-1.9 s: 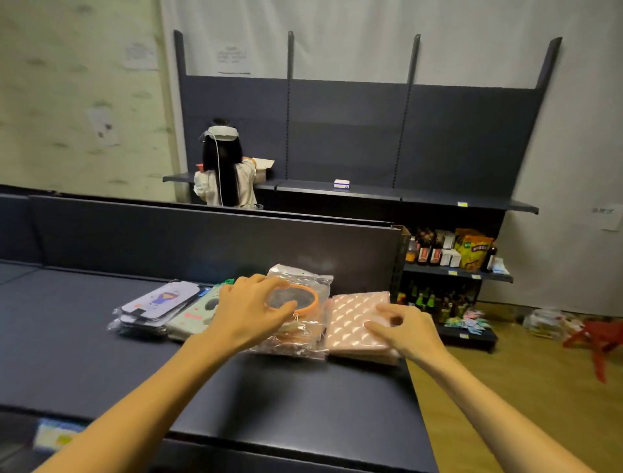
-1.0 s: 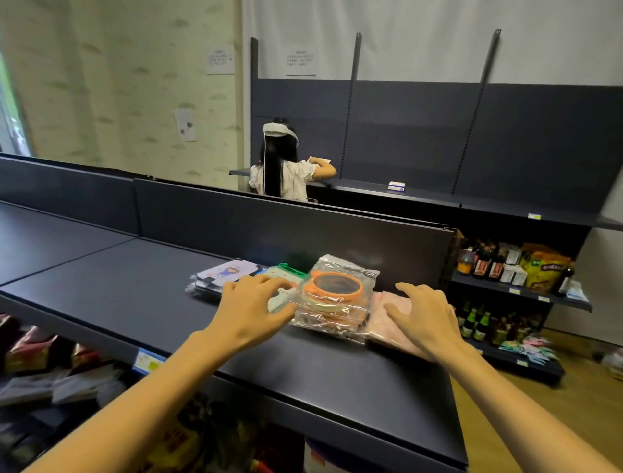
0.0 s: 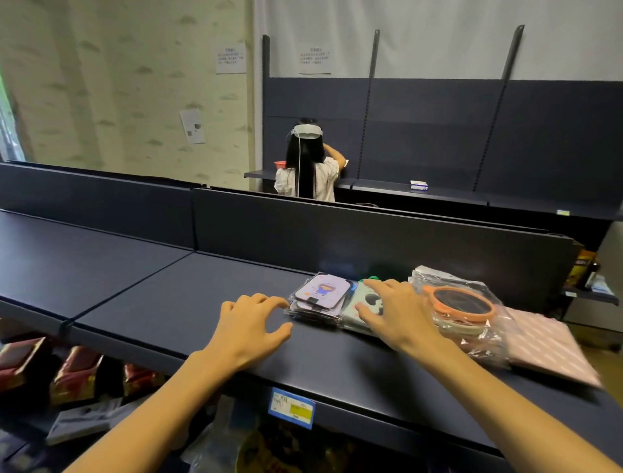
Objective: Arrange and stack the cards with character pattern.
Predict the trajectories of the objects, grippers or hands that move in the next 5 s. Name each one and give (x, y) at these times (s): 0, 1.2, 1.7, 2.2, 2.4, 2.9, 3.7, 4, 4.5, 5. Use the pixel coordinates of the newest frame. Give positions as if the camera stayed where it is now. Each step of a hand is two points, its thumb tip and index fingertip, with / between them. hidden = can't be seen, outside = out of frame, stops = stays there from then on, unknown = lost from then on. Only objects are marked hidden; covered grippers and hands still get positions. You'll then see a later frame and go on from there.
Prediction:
stack of cartoon character cards: (320, 296) (310, 283) (299, 286) (283, 281) (264, 279) (183, 270) (157, 259) (154, 263) (149, 263) (148, 263)
left hand: (291, 324)/(291, 301) (300, 291)/(303, 285) (287, 291)/(290, 280) (284, 285)/(277, 278) (263, 283)/(256, 266) (177, 286)/(181, 260) (143, 289)/(137, 249) (144, 292)/(140, 245) (143, 291)/(128, 242) (143, 293)/(131, 242)
right hand: (359, 301)/(362, 276) (313, 287)/(331, 278) (302, 285)/(317, 286) (288, 281)/(297, 279) (268, 283)/(285, 274) (178, 289)/(197, 263) (164, 295)/(155, 255) (148, 300)/(152, 255) (150, 296)/(146, 251) (146, 298)/(149, 250)

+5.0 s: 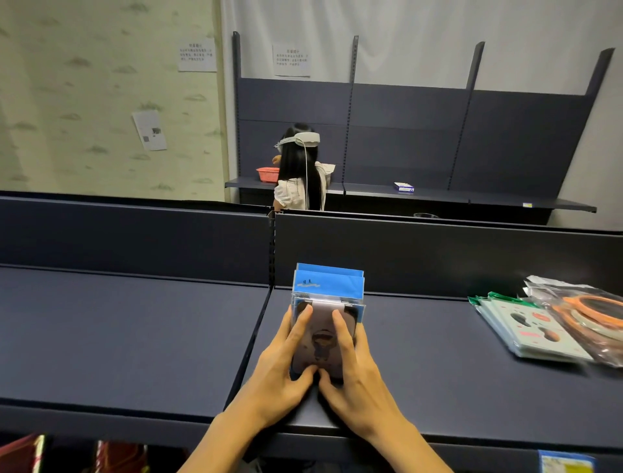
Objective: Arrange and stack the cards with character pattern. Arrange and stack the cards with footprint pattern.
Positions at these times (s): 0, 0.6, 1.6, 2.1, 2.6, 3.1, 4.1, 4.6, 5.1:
stack of cartoon character cards: (326, 325) (328, 323) (312, 317) (299, 353) (297, 359) stops
left hand: (316, 362)/(313, 302) (316, 365)/(313, 304) (303, 359)/(295, 287) (285, 379)/(287, 319) (282, 373)/(287, 328) (286, 357)/(285, 315) (500, 356)/(482, 318) (542, 347)/(522, 321) (531, 346)/(517, 323)
right hand: (321, 368)/(335, 309) (325, 365)/(335, 310) (305, 360)/(320, 291) (301, 374)/(308, 321) (299, 366)/(304, 330) (314, 358)/(324, 316) (540, 362)/(526, 321) (551, 351)/(539, 325) (540, 357)/(534, 325)

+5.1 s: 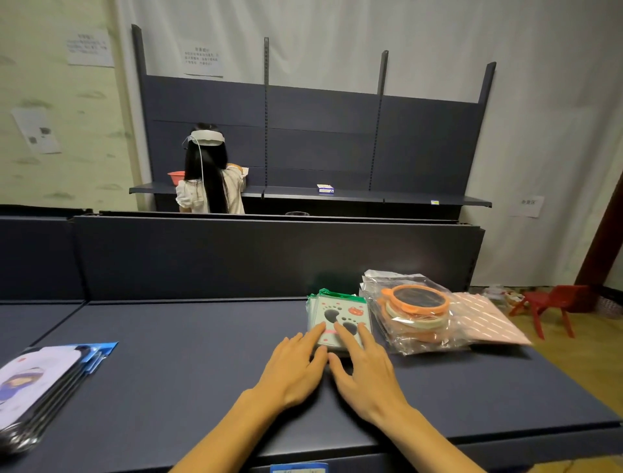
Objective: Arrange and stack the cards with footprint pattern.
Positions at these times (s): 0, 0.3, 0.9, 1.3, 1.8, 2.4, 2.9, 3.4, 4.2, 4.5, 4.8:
stack of green footprint cards: (339, 321) (316, 327) (248, 337) (200, 349) (186, 332) (175, 333) (171, 351) (171, 349) (173, 346) stops
left hand: (323, 343)/(323, 319) (310, 346)/(304, 324) (235, 365)/(231, 345) (178, 380)/(184, 343) (138, 404)/(151, 350) (145, 398)/(118, 327) (143, 405)/(109, 331) (134, 400)/(98, 334) (136, 402)/(117, 338) (134, 399)/(115, 338) (131, 399)/(114, 334)
right hand: (330, 355)/(336, 321) (315, 354)/(317, 319) (246, 369)/(249, 337) (204, 370)/(209, 344) (162, 372)/(187, 323) (156, 394)/(142, 344) (150, 403)/(152, 338) (153, 400)/(147, 340) (152, 403)/(150, 339) (150, 399)/(147, 337) (154, 397)/(149, 333)

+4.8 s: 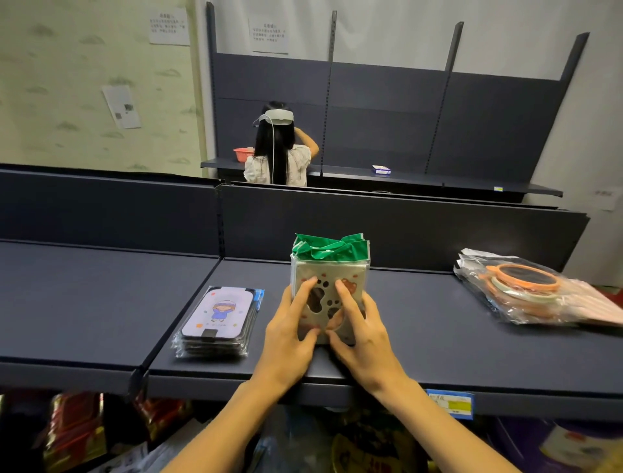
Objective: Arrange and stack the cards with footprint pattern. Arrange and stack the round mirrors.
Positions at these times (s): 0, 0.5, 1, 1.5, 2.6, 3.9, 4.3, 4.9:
stack of green footprint cards: (329, 291) (320, 286) (312, 312) (312, 323) (299, 322) stops
stack of bagged round mirrors: (517, 288) (517, 288) (517, 288) (517, 288) (517, 288) (522, 289) (513, 290) (468, 295)
left hand: (315, 328)/(319, 276) (311, 320)/(309, 258) (301, 335)/(302, 284) (301, 336)/(302, 294) (437, 305)/(426, 277) (528, 274)/(523, 267) (517, 277)/(509, 263) (493, 286)/(484, 275)
right hand: (329, 329)/(338, 278) (319, 322)/(332, 262) (315, 335)/(322, 288) (315, 334)/(321, 300) (468, 315)/(469, 275) (551, 277)/(553, 258) (543, 282)/(538, 265) (496, 292)/(486, 277)

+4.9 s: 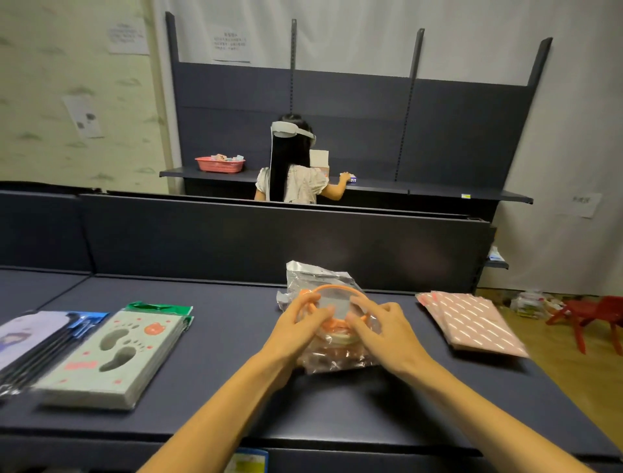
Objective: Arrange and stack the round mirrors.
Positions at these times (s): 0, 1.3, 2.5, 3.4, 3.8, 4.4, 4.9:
stack of bagged round mirrors: (331, 318) (260, 315) (261, 320) (260, 317) (259, 319) (258, 314) (245, 305)
left hand: (334, 310)/(330, 296) (248, 343)/(241, 305) (249, 364)/(234, 293) (254, 360)/(235, 287) (246, 360)/(229, 290) (241, 356)/(227, 287) (223, 331)/(234, 268)
right hand: (347, 317)/(345, 297) (262, 339)/(294, 280) (255, 366)/(281, 292) (245, 370)/(273, 293) (244, 364)/(276, 289) (247, 362)/(274, 285) (228, 332)/(263, 263)

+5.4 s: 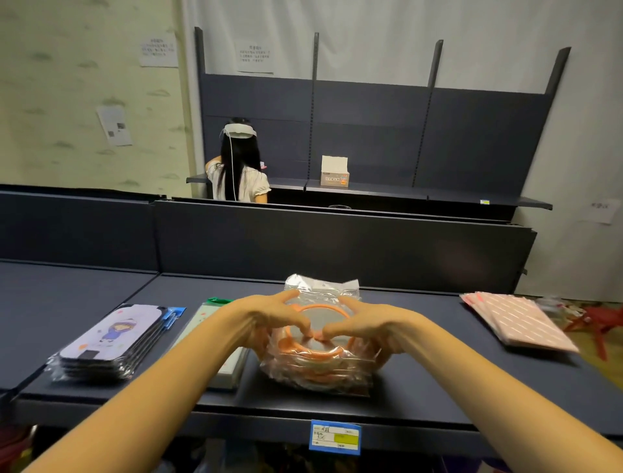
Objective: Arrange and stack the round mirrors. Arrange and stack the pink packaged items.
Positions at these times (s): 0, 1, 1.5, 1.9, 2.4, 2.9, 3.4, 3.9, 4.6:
stack of pink quilted packages: (520, 322) (520, 322) (520, 322) (520, 322) (520, 322) (523, 318) (518, 314) (468, 305) (439, 307)
left hand: (310, 338)/(301, 293) (320, 310)/(306, 286) (357, 298)/(351, 269) (441, 308)/(428, 277) (529, 336)/(499, 311) (534, 331)/(506, 306) (536, 331)/(504, 309) (490, 330)/(446, 299) (452, 341)/(425, 290)
right hand: (315, 340)/(336, 302) (323, 304)/(345, 283) (376, 295)/(389, 268) (458, 307)/(464, 275) (550, 327)/(547, 298) (546, 330)/(532, 306) (535, 328)/(529, 304) (483, 324)/(484, 295) (446, 335)/(462, 290)

